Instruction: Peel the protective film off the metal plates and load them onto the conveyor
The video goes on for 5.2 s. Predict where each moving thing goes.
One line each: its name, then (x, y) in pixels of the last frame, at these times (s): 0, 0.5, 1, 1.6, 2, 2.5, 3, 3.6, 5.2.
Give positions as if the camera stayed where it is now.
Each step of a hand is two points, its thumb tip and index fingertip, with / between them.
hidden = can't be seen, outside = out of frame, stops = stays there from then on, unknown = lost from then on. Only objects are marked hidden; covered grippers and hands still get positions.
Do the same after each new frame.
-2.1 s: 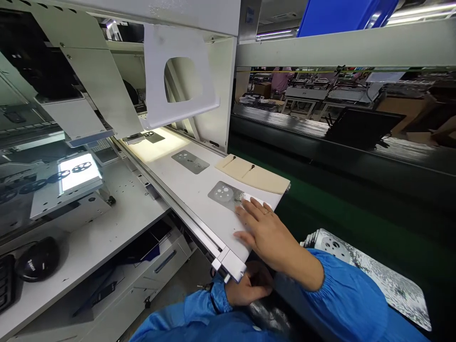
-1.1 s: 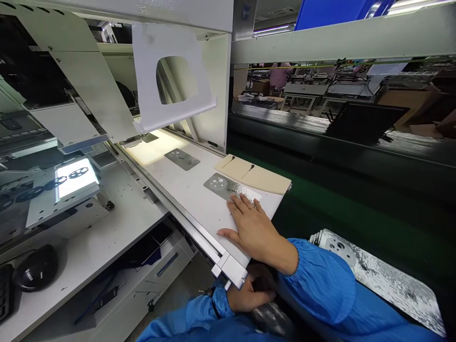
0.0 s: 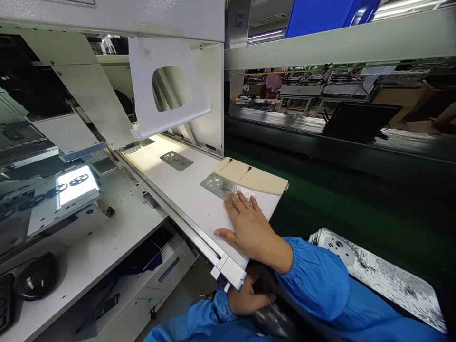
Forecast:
left hand: (276, 300)/(275, 291) (281, 299)/(275, 291) (282, 295)/(273, 286) (283, 294)/(273, 284) (281, 293)/(274, 285) (279, 293)/(274, 288) (279, 293)/(274, 288) (281, 293)/(274, 288) (285, 297)/(275, 285)
right hand: (212, 231)/(224, 201) (340, 278)/(332, 267) (398, 299)/(388, 275) (408, 296)/(404, 284) (417, 298)/(403, 286) (367, 298)/(373, 273) (366, 286)/(365, 271) (383, 292)/(366, 272) unknown

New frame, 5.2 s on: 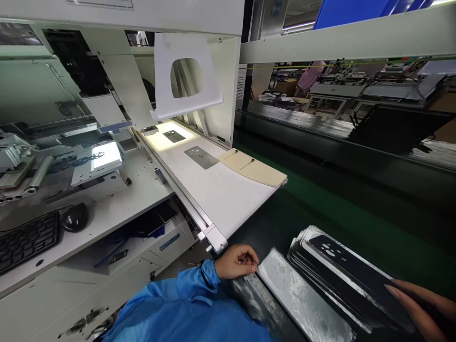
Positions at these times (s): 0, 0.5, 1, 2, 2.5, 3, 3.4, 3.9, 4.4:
metal phone back plate: hidden hidden (317, 241) (233, 181) (230, 177) stops
metal phone back plate: (303, 302) (303, 302) (303, 302) (303, 302) (303, 302) (303, 302) (297, 295) (297, 296) (275, 278)
clear protective film: (303, 302) (303, 302) (303, 302) (303, 302) (303, 302) (303, 302) (297, 295) (297, 296) (275, 278)
left hand: (261, 271)/(257, 264) (261, 271)/(256, 264) (260, 272)/(256, 265) (258, 275)/(255, 269) (258, 275)/(255, 270) (257, 272)/(255, 269) (269, 294)/(272, 285) (280, 306)/(283, 297) (260, 274)/(260, 251)

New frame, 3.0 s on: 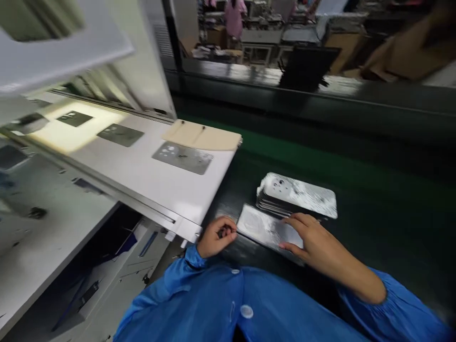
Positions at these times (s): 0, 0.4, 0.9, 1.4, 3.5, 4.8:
metal phone back plate: (269, 231) (271, 234) (271, 234) (252, 237) (235, 216) (216, 220)
clear protective film: (269, 231) (271, 234) (271, 234) (252, 237) (237, 200) hidden
left hand: (239, 235)/(236, 232) (252, 246)/(253, 237) (263, 249)/(263, 241) (241, 238)/(236, 219) (234, 234)/(240, 212) (238, 237)/(238, 219)
right hand: (280, 241)/(280, 224) (288, 257)/(288, 228) (290, 256)/(295, 234) (284, 234)/(274, 233) (246, 223)/(233, 192) unknown

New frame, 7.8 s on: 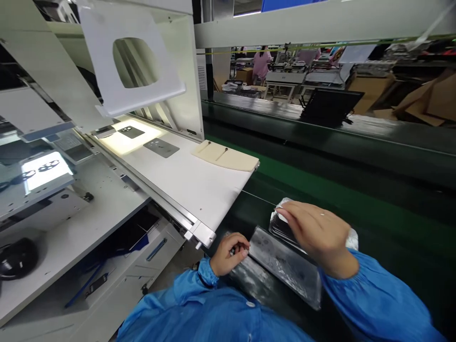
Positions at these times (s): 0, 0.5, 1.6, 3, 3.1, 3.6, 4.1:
metal phone back plate: (274, 204) (206, 176) (203, 169) (194, 163) stops
left hand: (249, 251)/(250, 248) (247, 253)/(249, 252) (248, 256)/(249, 252) (248, 255)/(249, 250) (248, 253)/(249, 249) (266, 268)/(267, 251) (275, 276)/(274, 258)
right hand: (283, 212)/(278, 209) (197, 209)/(204, 187) (193, 199)/(202, 177) (247, 207)/(243, 201) (282, 212)/(279, 209) (301, 294)/(310, 263) (303, 300)/(309, 268)

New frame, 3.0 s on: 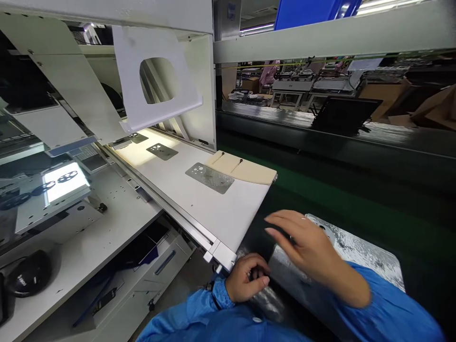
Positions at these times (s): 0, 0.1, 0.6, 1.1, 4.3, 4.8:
metal phone back plate: (294, 283) (294, 283) (312, 293) (309, 294) (271, 273) (274, 280)
clear protective film: (294, 283) (294, 283) (312, 293) (309, 294) (274, 274) (277, 280)
metal phone back plate: (353, 249) (353, 249) (353, 249) (353, 249) hidden (238, 195)
left hand: (271, 282)/(271, 275) (271, 279)/(270, 274) (291, 297)/(291, 277) (302, 308)/(299, 285) (271, 284)/(274, 264) (271, 287)/(274, 269)
right hand: (272, 229)/(265, 221) (313, 236)/(306, 232) (335, 333)/(341, 294) (337, 340)/(341, 299) unknown

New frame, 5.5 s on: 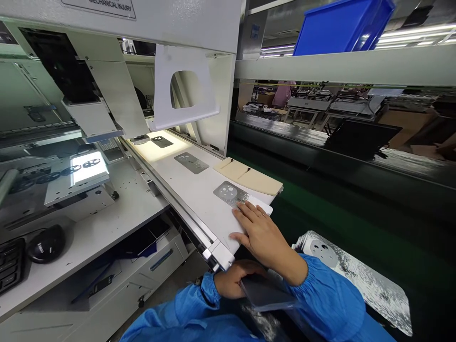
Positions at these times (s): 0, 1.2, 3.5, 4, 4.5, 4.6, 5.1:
metal phone back plate: (266, 293) (268, 289) (246, 269) (233, 256) (257, 299) (285, 308) (324, 284)
left hand: (266, 297)/(272, 282) (266, 291)/(272, 281) (258, 289)/(264, 274) (241, 282)/(238, 277) (290, 336)/(297, 313) outside (267, 273)/(279, 267)
right hand: (231, 230)/(233, 209) (248, 246)/(244, 230) unknown

